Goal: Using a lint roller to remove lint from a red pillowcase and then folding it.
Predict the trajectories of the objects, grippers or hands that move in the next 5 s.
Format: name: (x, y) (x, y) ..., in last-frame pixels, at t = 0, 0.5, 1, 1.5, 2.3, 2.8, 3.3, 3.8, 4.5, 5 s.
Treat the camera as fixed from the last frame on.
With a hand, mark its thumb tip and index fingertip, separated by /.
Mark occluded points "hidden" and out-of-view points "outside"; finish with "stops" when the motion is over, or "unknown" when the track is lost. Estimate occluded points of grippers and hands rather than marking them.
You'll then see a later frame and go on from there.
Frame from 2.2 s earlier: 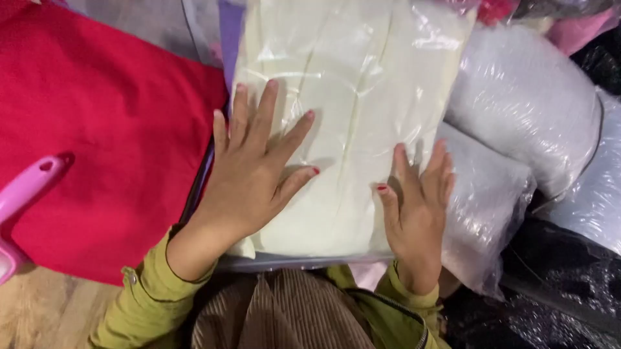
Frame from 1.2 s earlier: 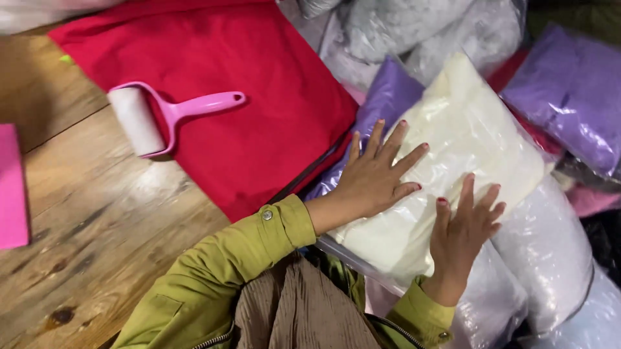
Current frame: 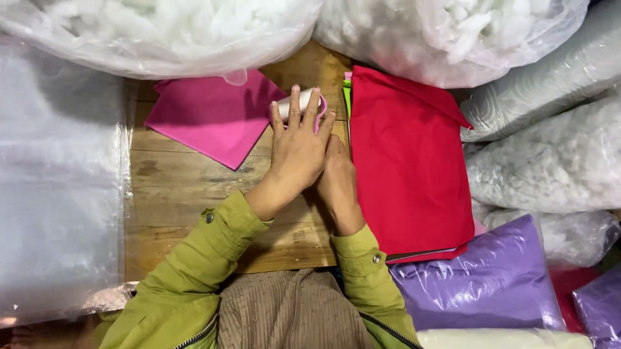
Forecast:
red pillowcase: (409, 165) (409, 165) (403, 162) (417, 166) (325, 314) (243, 219) (253, 209) (248, 206) stops
folded pink cloth: (213, 114) (213, 114) (213, 114) (213, 114) (213, 114) (213, 114) (213, 114) (213, 114) (197, 104) outside
left hand: (325, 142)/(332, 116) (391, 126)/(394, 99) (403, 132)/(402, 103) (411, 109)/(434, 98) (167, 334)/(70, 319) (233, 198)/(227, 160) (249, 242)/(236, 197) (236, 165)/(224, 137) (206, 112)/(208, 115) outside
right hand: (319, 155)/(323, 140) (404, 120)/(422, 99) (425, 107)/(429, 96) (461, 123)/(453, 118) (610, 300)/(612, 275) (287, 182)/(282, 160) (262, 242)/(263, 199) (259, 168)/(252, 149) (255, 117)/(252, 100) outside

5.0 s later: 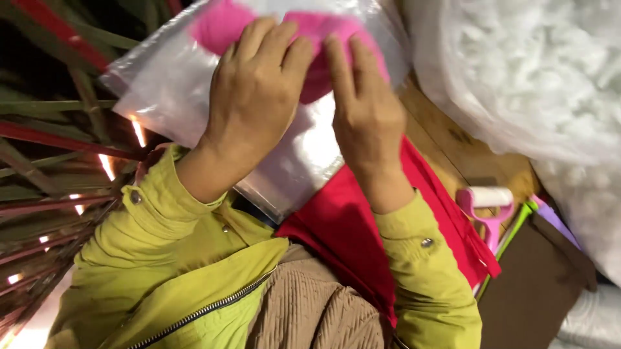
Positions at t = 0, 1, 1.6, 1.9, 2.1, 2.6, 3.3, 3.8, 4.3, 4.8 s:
pink lint roller: (488, 211) (499, 212) (521, 278) (436, 263) (447, 270) (447, 270) (447, 270) (497, 196) (439, 287) (405, 285)
red pillowcase: (374, 228) (374, 228) (374, 228) (374, 228) (374, 228) (403, 214) (435, 205) (441, 218) stops
folded pink cloth: (296, 47) (274, 88) stops
left hand: (306, 50)/(301, 52) (487, 235)/(505, 223) (505, 309)/(530, 296) (414, 288)/(441, 278) (427, 253)/(456, 239) (428, 186)/(437, 160) (437, 180)/(444, 147) (419, 200)/(425, 166) (380, 227)/(388, 194) (376, 239)/(388, 205)
right hand: (352, 74)/(335, 45) (498, 235)/(505, 231) (526, 313)/(527, 301) (428, 286)/(439, 275) (464, 278)/(479, 265) (501, 229)/(498, 224) (493, 205)/(502, 192) (483, 229)/(498, 215) (453, 329)/(460, 303) (432, 324)/(436, 300)

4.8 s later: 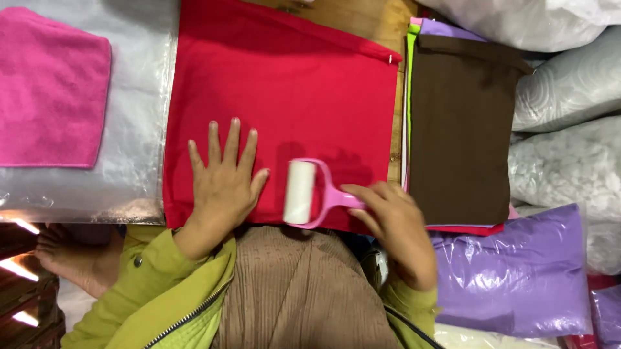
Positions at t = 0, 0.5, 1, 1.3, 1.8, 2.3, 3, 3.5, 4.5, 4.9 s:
pink lint roller: (320, 196) (322, 143) (376, 96) (340, 61) (364, 102) (397, 150) (358, 199) (396, 180) (374, 66) (387, 38)
left hand: (265, 174)/(252, 135) (264, 133)/(249, 94) (252, 99)/(231, 59) (294, 76)/(295, 48) (256, 103)/(245, 68) (254, 142)/(241, 106) (277, 167)/(265, 127) (245, 171)/(220, 128) (276, 68)/(265, 30) (285, 34)/(278, 3)
right hand: (358, 213)/(352, 190) (357, 162)/(352, 142) (402, 112)/(400, 94) (376, 73)/(372, 54) (397, 115)/(394, 98) (421, 166)/(416, 144) (394, 214)/(387, 194) (423, 198)/(419, 175) (401, 86)/(399, 66) (415, 60)/(411, 43)

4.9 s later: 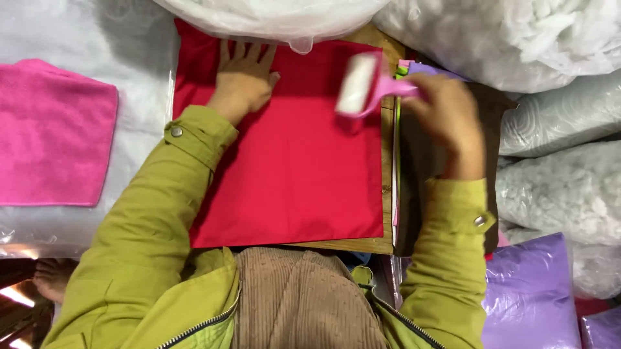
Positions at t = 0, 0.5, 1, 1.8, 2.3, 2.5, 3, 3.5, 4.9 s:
pink lint roller: (375, 86) (327, 170) (329, 223) (325, 215) (357, 174) (356, 151) (343, 111) (329, 82) (364, 224)
left hand: (281, 75)/(274, 46) (265, 165)/(253, 130) (275, 197)/(267, 163) (274, 200)/(264, 162) (248, 165)/(228, 130) (267, 149)/(254, 111) (288, 109)/(276, 72) (281, 92)/(278, 57) (228, 202)/(211, 168)
right hand: (402, 103)/(398, 87) (363, 179)/(357, 160) (366, 231)/(359, 212) (363, 227)/(358, 207) (388, 188)/(382, 170) (381, 169)/(376, 149) (376, 129)/(374, 108) (365, 95)/(363, 75) (391, 246)/(387, 224)

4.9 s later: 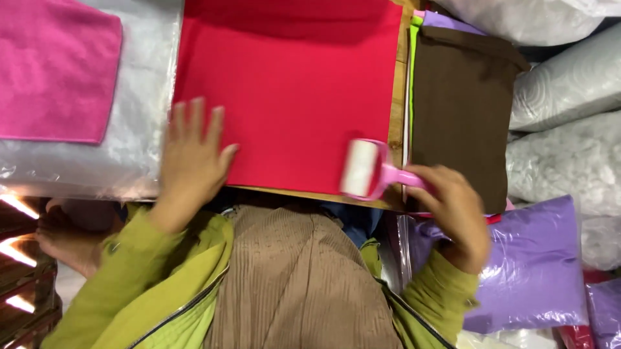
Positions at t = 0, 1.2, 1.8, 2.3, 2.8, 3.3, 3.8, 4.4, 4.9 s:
pink lint roller: (378, 173) (337, 152) (414, 110) (391, 61) (375, 32) (328, 81) (347, 141) (403, 175) (392, 176)
left hand: (239, 148)/(222, 112) (279, 127)/(265, 89) (255, 81)/(234, 38) (278, 54)/(264, 16) (295, 60)/(291, 25) (284, 71)/(272, 38) (280, 126)/(274, 91) (240, 142)/(230, 110) (284, 165)/(279, 127)
right hand: (406, 193)/(402, 172) (375, 167)/(370, 148) (434, 121)/(433, 104) (417, 79)/(414, 57) (405, 51)/(405, 32) (368, 94)/(362, 73) (383, 148)/(380, 130) (425, 192)/(423, 168) (418, 198)/(416, 175)

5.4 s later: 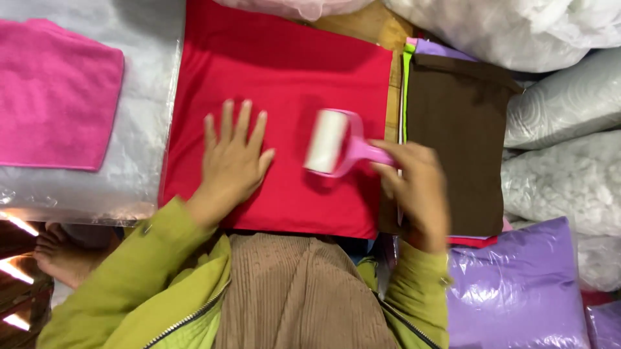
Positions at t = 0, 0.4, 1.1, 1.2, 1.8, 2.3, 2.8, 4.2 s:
pink lint roller: (345, 145) (361, 111) (411, 73) (392, 57) (317, 112) (351, 174) (391, 223) (350, 79)
left hand: (269, 149)/(258, 114) (274, 125)/(260, 88) (263, 65)/(242, 27) (285, 66)/(271, 30) (273, 106)/(263, 74) (261, 155)/(250, 121) (237, 175)/(227, 141) (280, 83)/(266, 43)
right hand: (377, 166)/(374, 143) (387, 134)/(386, 114) (432, 85)/(431, 66) (415, 75)/(417, 56) (353, 116)/(347, 95) (380, 187)/(375, 167) (413, 242)/(412, 220) (379, 96)/(379, 77)

